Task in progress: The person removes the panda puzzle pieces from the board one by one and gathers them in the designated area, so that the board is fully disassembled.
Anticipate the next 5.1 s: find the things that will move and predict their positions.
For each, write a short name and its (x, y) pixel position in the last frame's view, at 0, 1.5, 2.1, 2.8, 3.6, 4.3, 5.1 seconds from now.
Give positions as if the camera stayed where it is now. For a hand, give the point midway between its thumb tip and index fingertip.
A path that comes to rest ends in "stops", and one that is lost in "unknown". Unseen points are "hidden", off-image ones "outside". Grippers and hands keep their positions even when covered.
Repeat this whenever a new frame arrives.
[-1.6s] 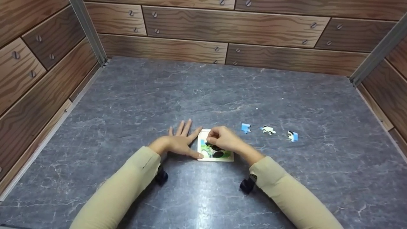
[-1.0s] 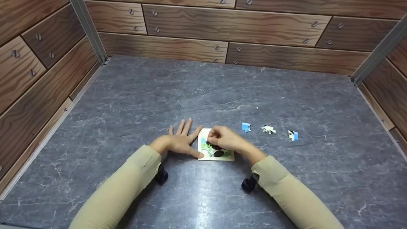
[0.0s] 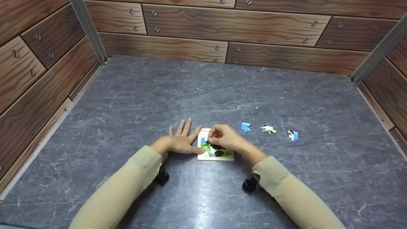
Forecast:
blue, green and black puzzle piece: (206, 142) (215, 139) (233, 139) (249, 144) stops
right hand: (214, 142) (224, 141) (242, 140) (257, 144) (253, 141) (240, 140) (225, 140)

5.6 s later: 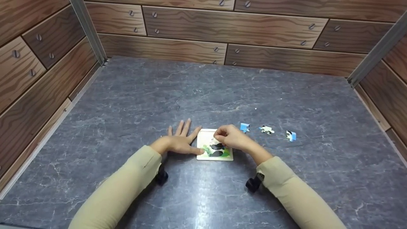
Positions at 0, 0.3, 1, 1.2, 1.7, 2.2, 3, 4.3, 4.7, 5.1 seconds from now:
black and white panda puzzle piece: (216, 144) (216, 145) (216, 144) (215, 144) (216, 143) (220, 142) (242, 142) (271, 145) stops
right hand: (221, 141) (220, 141) (220, 140) (221, 140) (222, 141) (227, 140) (247, 138) (276, 142) (276, 139) (271, 138)

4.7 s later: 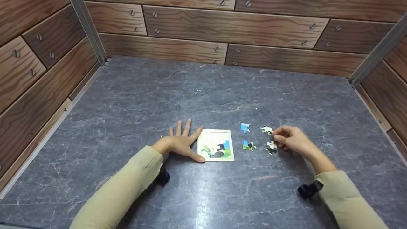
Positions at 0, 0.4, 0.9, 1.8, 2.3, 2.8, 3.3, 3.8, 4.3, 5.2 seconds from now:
right hand: (276, 139) (272, 138) (260, 138) (237, 142) (231, 145) (231, 149) (231, 148) (232, 145) stops

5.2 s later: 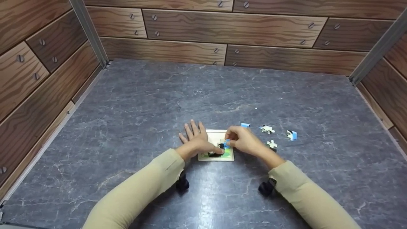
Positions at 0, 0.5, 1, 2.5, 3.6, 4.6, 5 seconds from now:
blue, black and white puzzle piece: (225, 144) (225, 141) (241, 137) (294, 149) hidden (295, 150) (295, 150)
left hand: (217, 138) (218, 138) (215, 140) (209, 144) unknown
right hand: (232, 144) (232, 140) (248, 136) (301, 149) (283, 142) (256, 142) (243, 143)

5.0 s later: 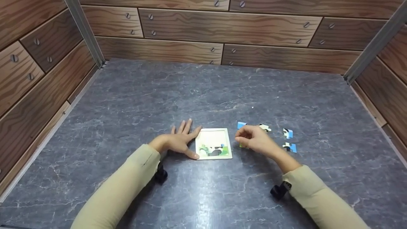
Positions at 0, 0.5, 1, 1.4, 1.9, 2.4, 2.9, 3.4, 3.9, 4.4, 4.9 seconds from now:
green and white corner puzzle piece: (203, 151) (203, 151) (203, 151) (203, 151) (204, 151) (204, 151) (204, 150) (221, 149) (242, 151) (249, 162) (248, 164)
right hand: (240, 142) (227, 144) (215, 148) (212, 147) (211, 148) (212, 147) (211, 147) (228, 146) (249, 150) (255, 159) (253, 156)

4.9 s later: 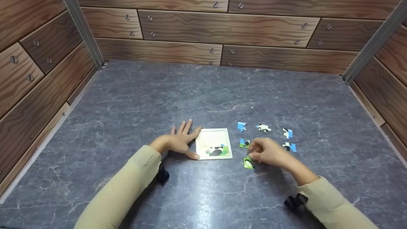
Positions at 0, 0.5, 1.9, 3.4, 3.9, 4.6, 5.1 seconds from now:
black and green panda puzzle piece: (215, 153) (215, 153) (215, 152) (214, 152) (215, 151) (227, 149) (242, 148)
right hand: (253, 156) (233, 150) (222, 151) (224, 151) (224, 151) (236, 147) (250, 148)

